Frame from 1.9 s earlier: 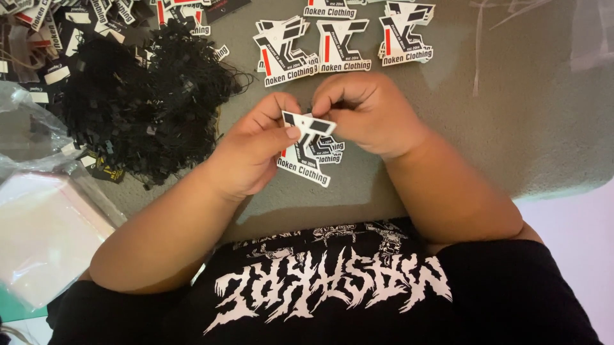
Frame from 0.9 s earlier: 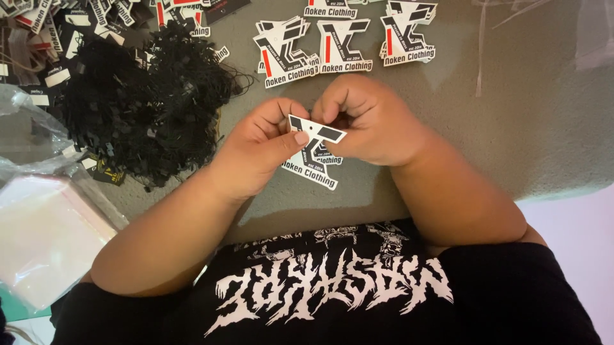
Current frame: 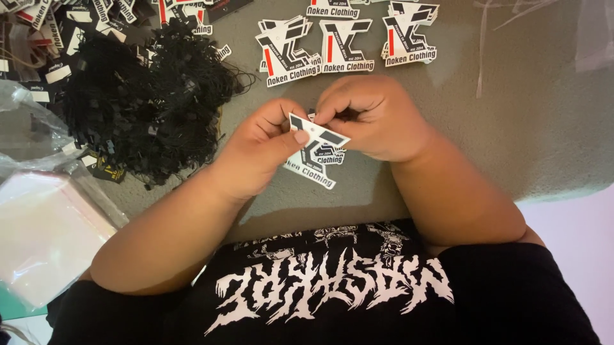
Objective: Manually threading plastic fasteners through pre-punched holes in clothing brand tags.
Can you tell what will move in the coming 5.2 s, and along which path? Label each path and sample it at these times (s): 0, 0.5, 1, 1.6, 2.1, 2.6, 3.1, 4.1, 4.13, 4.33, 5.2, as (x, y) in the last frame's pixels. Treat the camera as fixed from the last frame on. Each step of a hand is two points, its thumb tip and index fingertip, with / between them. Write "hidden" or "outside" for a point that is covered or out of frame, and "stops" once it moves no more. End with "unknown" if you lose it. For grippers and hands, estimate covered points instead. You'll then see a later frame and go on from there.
white Noken Clothing tag: (313, 149) (308, 145) (288, 149) (305, 150) (307, 139) (295, 147) (302, 124) (301, 141) (299, 141) (296, 143) (297, 146)
black string fastener: hidden (320, 116) (318, 128) (321, 127) (320, 125) (315, 121) (319, 109) (312, 114) (312, 114) (307, 114) hidden
left hand: (312, 135)/(312, 124) (302, 123)/(310, 117) (300, 135)/(314, 112) (306, 124)/(301, 118) (299, 120)/(295, 115) (298, 118)/(308, 113) (294, 121)/(312, 101) (298, 118)/(306, 106) (297, 117)/(306, 108) (298, 113)/(308, 106) (299, 111)/(297, 122)
right hand: (314, 128)/(318, 122) (320, 127)/(327, 106) (320, 128)/(335, 130) (319, 122)/(328, 141) (311, 125)/(330, 137) (315, 122)/(330, 131) (317, 112)/(333, 117) (311, 110)/(302, 107) (311, 111)/(299, 110) (308, 115)/(296, 107) (311, 116)/(293, 108)

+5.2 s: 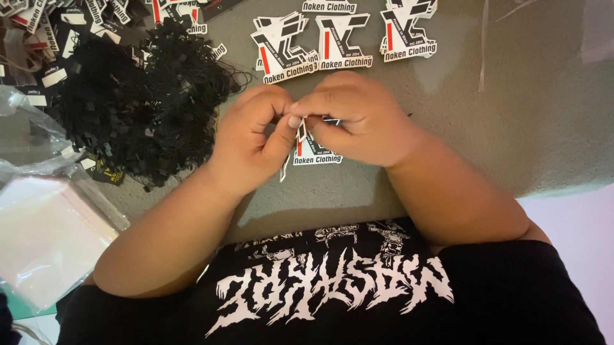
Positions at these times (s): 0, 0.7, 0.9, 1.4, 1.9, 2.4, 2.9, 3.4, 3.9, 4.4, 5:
white Noken Clothing tag: (293, 147) (299, 130) (302, 129) (313, 140) (306, 129) (320, 140) (316, 140) (319, 147) (319, 148) (323, 147) (314, 148)
black string fastener: hidden (303, 131) (319, 127) (351, 105) (332, 117) (340, 110) (347, 116) (346, 122) (352, 108) (349, 107) (360, 107)
tangled bundle of black fasteners: (142, 103) (142, 103) (142, 103) (142, 103) (142, 103) (142, 103) (142, 103) (142, 103) (142, 103) (142, 103) (110, 107)
left hand: (294, 111)/(293, 122) (289, 142)/(298, 128) (301, 149)/(312, 86) (314, 175)/(305, 116) (304, 141)/(295, 105) (313, 181)/(304, 102) (310, 171)/(304, 106) (312, 174)/(315, 111) (312, 177)/(317, 109) (327, 190)/(321, 107) (227, 96)/(217, 67)
right hand: (307, 115)/(287, 108) (306, 132)/(300, 131) (335, 115)/(316, 119) (402, 61)/(388, 94) (339, 103)/(351, 113) (351, 109)/(342, 113) (353, 146)/(335, 99) (355, 125)/(354, 122) (375, 107)/(374, 110) (371, 105)/(358, 98) (370, 40)/(367, 33)

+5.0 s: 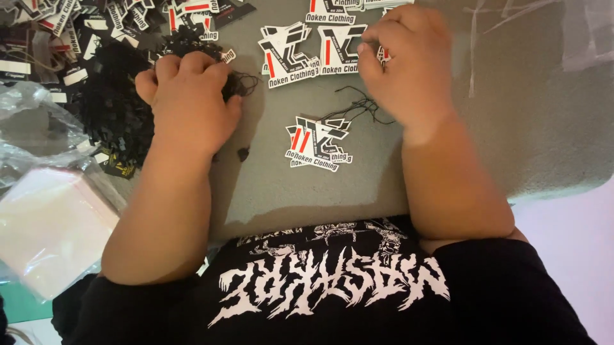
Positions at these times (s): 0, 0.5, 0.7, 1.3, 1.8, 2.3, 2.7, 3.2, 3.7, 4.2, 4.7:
white Noken Clothing tag: (331, 8) (331, 8) outside outside (264, 65) (266, 88) (295, 73) (299, 85) (316, 45) (330, 35) (309, 75)
black string fastener: hidden hidden hidden hidden (253, 80) (259, 77) (273, 67) (303, 101) (283, 104) (336, 64) (292, 98)
tangled bundle of black fasteners: (129, 101) (129, 104) (127, 101) (117, 108) (110, 119) (123, 108) (131, 105) (141, 100) (141, 100) (146, 98) (152, 104)
left hand: (236, 96)/(227, 69) (243, 90)/(234, 78) (235, 88)/(233, 80) (230, 71)/(233, 66) (245, 75)/(255, 71) (250, 101)/(252, 84) (234, 83)/(229, 92) (279, 128)/(271, 105) (242, 134)/(233, 143) (228, 121)/(212, 127) (270, 114)/(267, 80)
right hand: (368, 46)/(365, 40) (355, 18)/(351, 13) (337, 6)/outside outside (259, 102)/(262, 78) (264, 80)/(279, 89) (303, 67)/(306, 76) (290, 87)/(299, 89) (303, 65)/(311, 69) (319, 48)/(328, 62) (315, 71)/(322, 88)

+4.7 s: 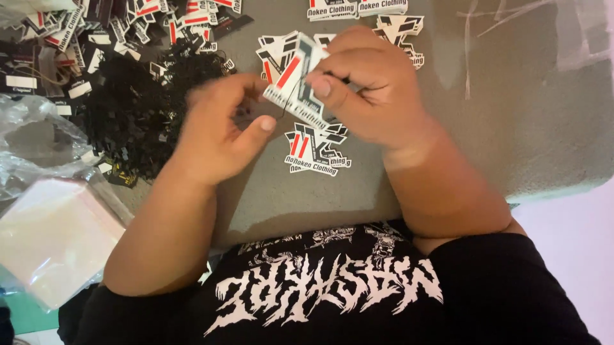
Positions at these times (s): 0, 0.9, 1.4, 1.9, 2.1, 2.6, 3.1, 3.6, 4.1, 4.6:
white Noken Clothing tag: (299, 81) (267, 86) (259, 72) (266, 75) (258, 89) (251, 117) (259, 134) (281, 118) (274, 97) (268, 100)
black string fastener: (288, 103) (283, 106) (280, 106) (281, 110) (298, 105) (289, 103) (276, 114) hidden hidden hidden
left hand: (267, 120)/(264, 87) (262, 99)/(269, 97) (259, 90)/(263, 106) (271, 96)/(270, 97) (253, 107)/(256, 94) (255, 116)/(262, 123) (261, 116)/(276, 139) (269, 106)/(284, 104) (273, 104)/(264, 87) (268, 100)/(260, 90)
right hand: (309, 77)/(316, 94) (370, 64)/(382, 85) (285, 126)/(297, 122) (286, 115)/(292, 117) (304, 87)/(304, 96) (295, 93)/(294, 98) (273, 109)/(272, 113) (281, 101)/(262, 89) (279, 102)/(270, 96) (276, 103)/(267, 96)

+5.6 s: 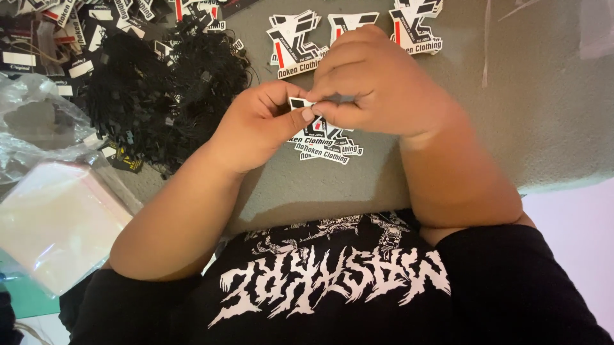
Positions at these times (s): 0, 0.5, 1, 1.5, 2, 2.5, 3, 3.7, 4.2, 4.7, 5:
white Noken Clothing tag: (315, 120) (316, 118) (316, 117) (323, 126) (324, 136) (333, 134) stops
black string fastener: (315, 103) (320, 94) (350, 95) (337, 105) (332, 113) (339, 106) hidden hidden hidden hidden hidden
black string fastener: hidden hidden hidden hidden hidden hidden hidden (286, 89) (288, 81) (301, 68) (256, 74)
tangled bundle of black fasteners: (159, 96) (159, 96) (159, 96) (159, 96) (159, 96) (159, 96) (144, 96) (151, 91) (151, 91) (145, 92) (144, 96)
left hand: (311, 112)/(314, 107) (309, 112)/(316, 98) (307, 111)/(315, 93) (311, 121)/(321, 110) (315, 125)/(322, 122) (317, 169)/(322, 101) (263, 112)/(272, 76) (290, 97)/(288, 97) (286, 93)/(291, 101) (271, 80)/(272, 99) (244, 71)/(246, 74)
right hand: (309, 96)/(310, 101) (326, 75)/(327, 91) outside/(412, 16) (336, 79)/(336, 78) (335, 121)/(347, 132) (337, 117)/(341, 122) (326, 78)/(324, 72) (283, 88)/(300, 74) (291, 81)/(304, 85) (338, 32)/(339, 43) (352, 22)/(351, 34)

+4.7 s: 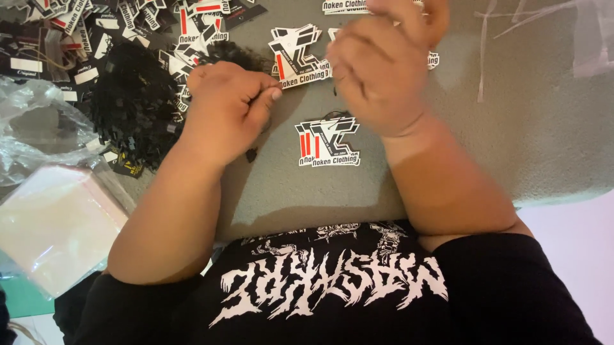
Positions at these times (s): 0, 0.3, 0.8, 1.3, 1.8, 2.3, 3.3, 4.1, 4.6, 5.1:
white Noken Clothing tag: (346, 4) (346, 4) (346, 4) (346, 4) (346, 4) (346, 4) outside outside (357, 63) (304, 107)
black string fastener: (299, 80) (257, 84) (232, 58) (277, 98) (269, 113) (278, 82) (282, 84) (281, 81) (303, 82) hidden
left hand: (271, 90)/(271, 109) (245, 81)/(247, 84) (225, 62)/(222, 48) (232, 60)/(244, 65) (231, 64)/(247, 61) (271, 90)/(289, 93) (275, 93)/(295, 94) (275, 90)/(294, 90) (289, 92)/(304, 86) (281, 88)/(286, 84)
right hand: (336, 49)/(336, 58) (348, 40)/(348, 50) outside (304, 103)/(313, 116) (293, 134)/(298, 125) outside (350, 12)/outside (343, 7)/outside (400, 61)/(342, 95) (300, 137)/(310, 86)

